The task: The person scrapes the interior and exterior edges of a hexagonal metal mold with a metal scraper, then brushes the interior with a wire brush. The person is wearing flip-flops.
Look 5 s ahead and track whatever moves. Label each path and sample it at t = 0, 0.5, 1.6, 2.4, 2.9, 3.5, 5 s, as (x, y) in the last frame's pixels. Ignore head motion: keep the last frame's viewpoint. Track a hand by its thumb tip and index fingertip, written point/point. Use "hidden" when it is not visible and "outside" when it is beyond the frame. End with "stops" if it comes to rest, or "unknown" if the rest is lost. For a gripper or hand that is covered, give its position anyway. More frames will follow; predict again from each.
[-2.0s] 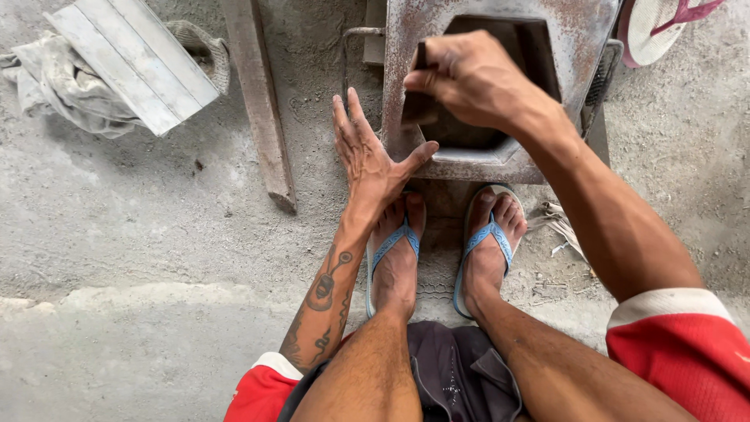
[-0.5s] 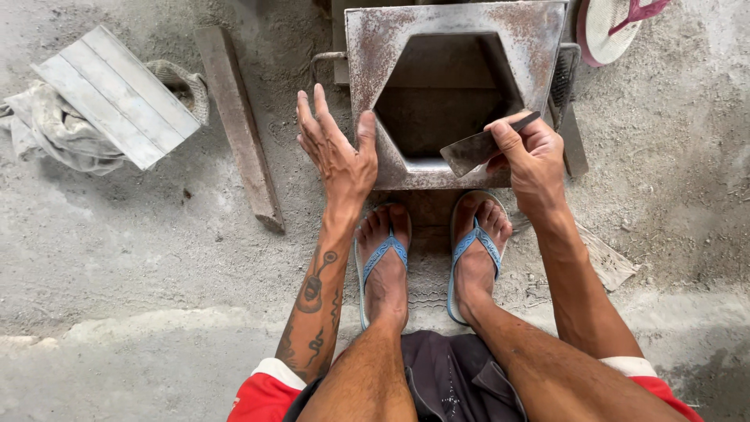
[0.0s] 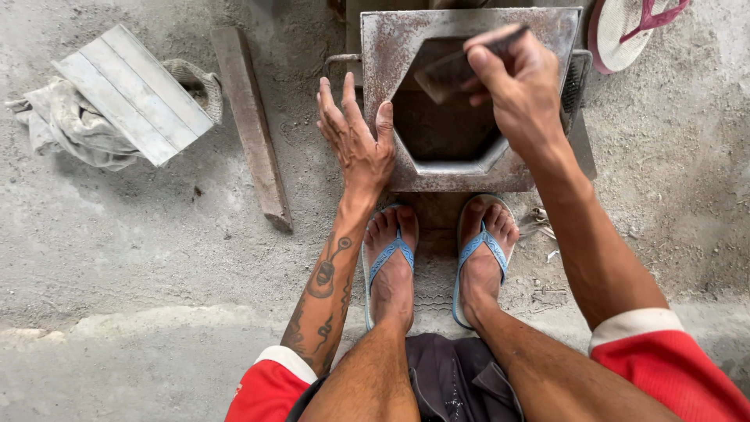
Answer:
metal scraper blade: (457, 68) (427, 53) (410, 79) (403, 81) (401, 83) (398, 84) (434, 48)
left hand: (385, 106)/(349, 75) (384, 108)/(355, 80) (392, 114)/(356, 81) (406, 121)/(359, 82) stops
right hand: (473, 50)/(473, 50) (432, 38)/(436, 36) (419, 63)/(420, 61) (409, 67)/(410, 66) (407, 72)/(406, 71) (397, 75)/(400, 76) (429, 50)/(432, 50)

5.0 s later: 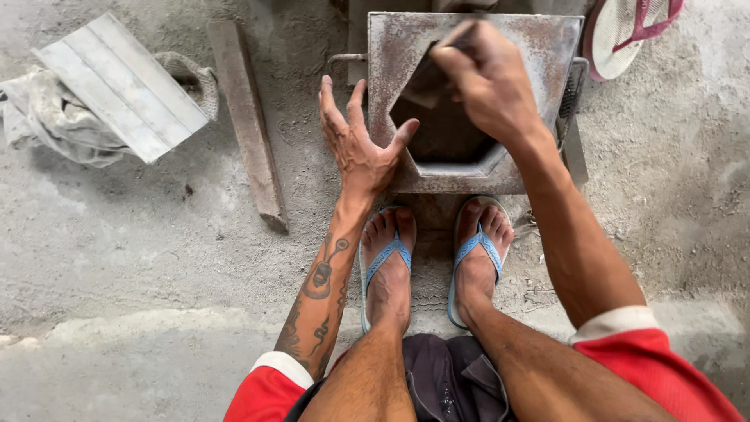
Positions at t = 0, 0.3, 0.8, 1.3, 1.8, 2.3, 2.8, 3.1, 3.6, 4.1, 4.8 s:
metal scraper blade: (445, 49) (466, 135) (459, 46) (438, 50) (431, 55) (446, 43) (423, 68) (425, 67) (429, 64) (417, 81) (414, 90)
left hand: (413, 123)/(362, 83) (386, 111)/(361, 82) (390, 96)/(361, 58) (391, 97)/(362, 59) (391, 97)/(361, 62) (390, 99)/(361, 63) (397, 120)/(362, 62) (395, 119)/(361, 63) (394, 120)/(362, 63) (404, 123)/(364, 60) (402, 123)/(364, 62)
right hand: (440, 51)/(443, 51) (480, 121)/(476, 120) (480, 24)/(475, 25) (449, 21)/(458, 34) (441, 31)/(444, 36) (466, 12)/(473, 31) (434, 46)/(437, 50) (438, 46)/(439, 47) (443, 41)/(443, 43) (431, 63)/(431, 62) (425, 75)/(423, 75)

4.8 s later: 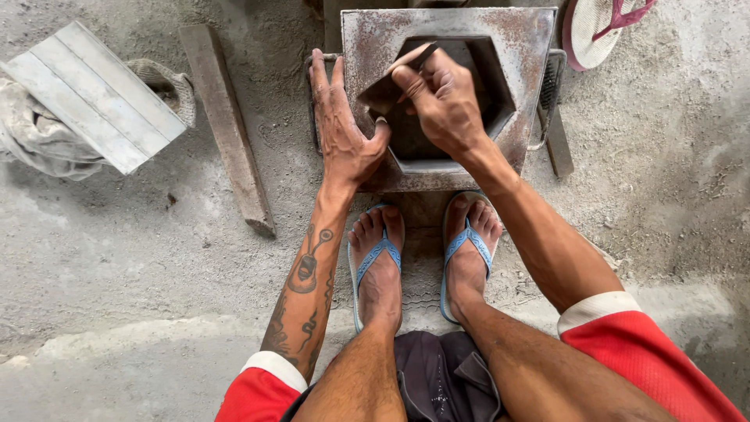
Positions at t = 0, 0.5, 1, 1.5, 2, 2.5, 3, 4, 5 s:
metal scraper blade: (388, 87) (428, 67) (464, 129) (458, 136) (457, 137) (455, 137) (545, 78) (623, 96) hidden
wire brush: (553, 115) (553, 115) (553, 115) (553, 115) (553, 115) (553, 115) (553, 115) (553, 115) (590, 99)
left hand: (380, 120)/(336, 59) (378, 121)/(335, 59) (375, 91)/(340, 60) (368, 61)/(333, 33) (396, 68)/(335, 37) (396, 72)/(336, 39) (397, 71)/(338, 37) (476, 173)/(457, 150) (475, 165)/(461, 152)
right hand: (397, 71)/(397, 70) (449, 51)/(447, 47) (484, 125)/(478, 120) (481, 130)/(474, 125) (478, 131)/(473, 128) (474, 133)/(468, 131) (587, 58)/(572, 66) (654, 125)/(618, 108) (576, 153)/(587, 141)

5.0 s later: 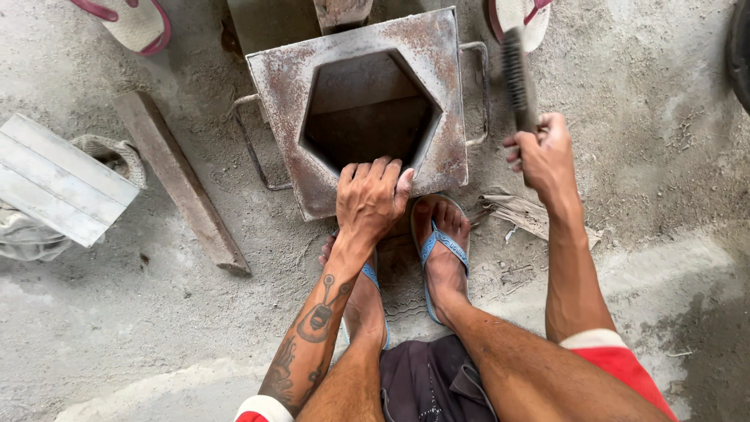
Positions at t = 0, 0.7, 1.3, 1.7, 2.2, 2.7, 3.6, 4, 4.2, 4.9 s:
wire brush: (519, 84) (455, 30) (460, 34) (516, 4) (405, 140) (395, 147) (332, 145) (281, 182) (247, 197) (263, 196)
gray ridged metal plate: (56, 178) (56, 178) (56, 178) (56, 178) (56, 178) (56, 178) (56, 178) (56, 178) (56, 178) outside
gray work glove: (115, 157) (115, 157) (115, 157) (115, 157) (115, 157) (115, 157) (115, 157) (115, 157) (115, 157) outside
left hand: (414, 174)/(401, 163) (334, 124)/(291, 77) (334, 123)/(289, 76) (339, 124)/(289, 76) (425, 142)/(384, 81) (355, 118)/(375, 89) (322, 143)/(340, 136) (145, 172)/(167, 160) (125, 196)/(140, 188) outside/(25, 217)
right hand: (518, 139)/(528, 125) (475, 85)/(471, 86) (474, 93)/(476, 89) (517, 75)/(533, 29) (436, 146)/(413, 175) (417, 155)/(390, 174) (347, 181)/(350, 192) (285, 216)/(289, 220) (257, 225)/(268, 232) (269, 216)/(274, 223)

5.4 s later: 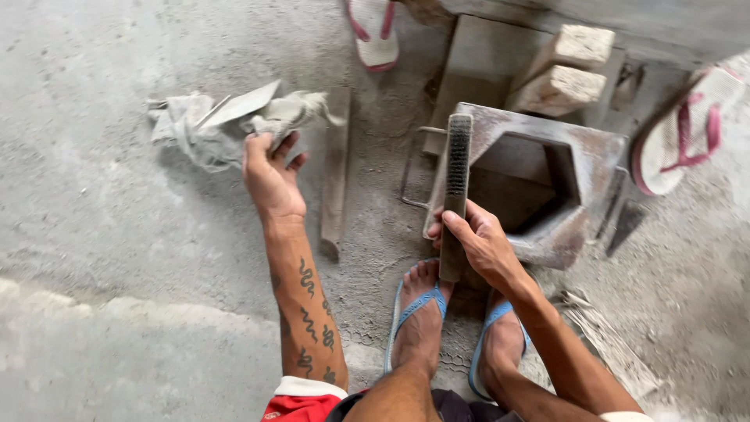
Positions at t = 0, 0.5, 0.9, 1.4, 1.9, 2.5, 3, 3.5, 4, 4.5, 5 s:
wire brush: (455, 193) (513, 168) (515, 150) (541, 165) (503, 161) (511, 163) (503, 159) (524, 177) (577, 177) (698, 178) outside
gray ridged metal plate: (240, 105) (284, 100) stops
gray work glove: (291, 115) (373, 103) (379, 110) stops
left hand: (271, 137)/(269, 134) (378, 139)/(379, 153) (429, 149)/(408, 147) (433, 146)/(411, 152) (436, 146)/(411, 151) (436, 143)/(409, 151) (457, 159)/(412, 137) (479, 163)/(422, 131) stops
right hand: (442, 213)/(435, 218) (515, 205)/(525, 171) (510, 195)/(523, 160) (535, 209)/(553, 174) (502, 204)/(517, 167) (508, 205)/(525, 166) (508, 200)/(514, 165) (518, 220)/(534, 190) (569, 216)/(593, 190) (686, 199)/(666, 195) (707, 205)/(702, 198)

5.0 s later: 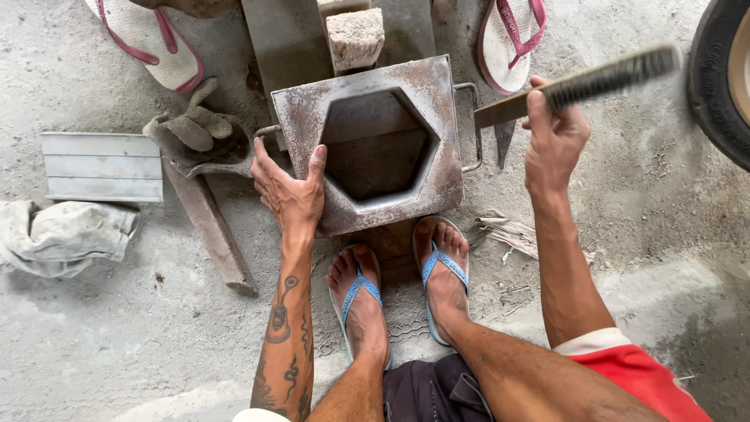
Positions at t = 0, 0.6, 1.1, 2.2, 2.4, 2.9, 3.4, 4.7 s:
wire brush: (574, 88) (533, 120) (424, 110) (489, 93) (502, 90) (485, 115) (459, 181) (494, 138)
right hand: (534, 94)/(529, 88) (496, 130)/(487, 131) (424, 141)/(438, 91) (486, 136)/(494, 101) (499, 124)/(505, 94) (491, 152)/(494, 160) (479, 201)/(469, 181) (497, 174)/(503, 143)

